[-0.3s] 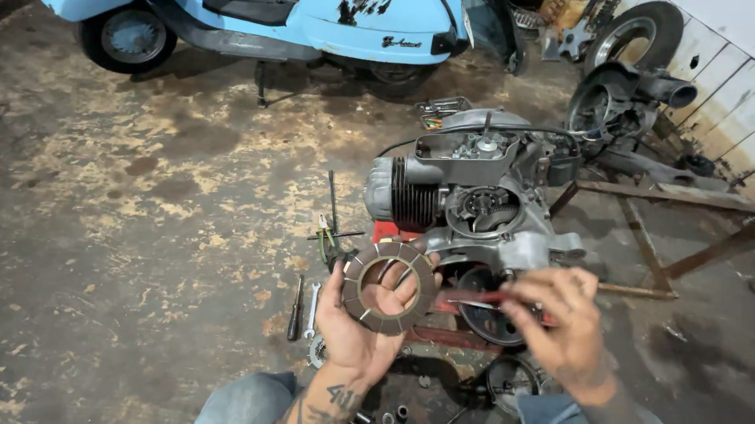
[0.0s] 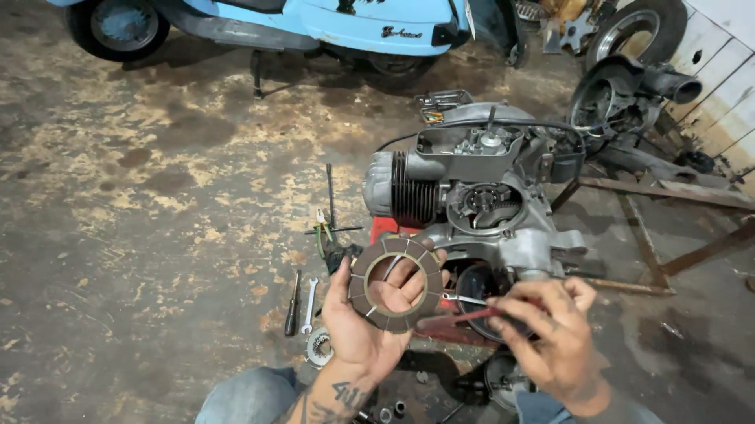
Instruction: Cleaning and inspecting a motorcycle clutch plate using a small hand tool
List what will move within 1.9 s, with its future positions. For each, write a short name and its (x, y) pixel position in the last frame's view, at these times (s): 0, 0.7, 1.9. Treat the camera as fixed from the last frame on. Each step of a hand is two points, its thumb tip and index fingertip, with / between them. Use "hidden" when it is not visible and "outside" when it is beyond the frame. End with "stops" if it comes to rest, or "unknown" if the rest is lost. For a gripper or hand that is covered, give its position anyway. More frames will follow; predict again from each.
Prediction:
thin red hand tool: (467, 317) (482, 290) (475, 297)
left hand: (348, 259)/(401, 236) (349, 257)/(406, 239) (356, 266)/(418, 251)
right hand: (498, 317)/(496, 302) (499, 305)/(502, 292) (505, 303)/(506, 292)

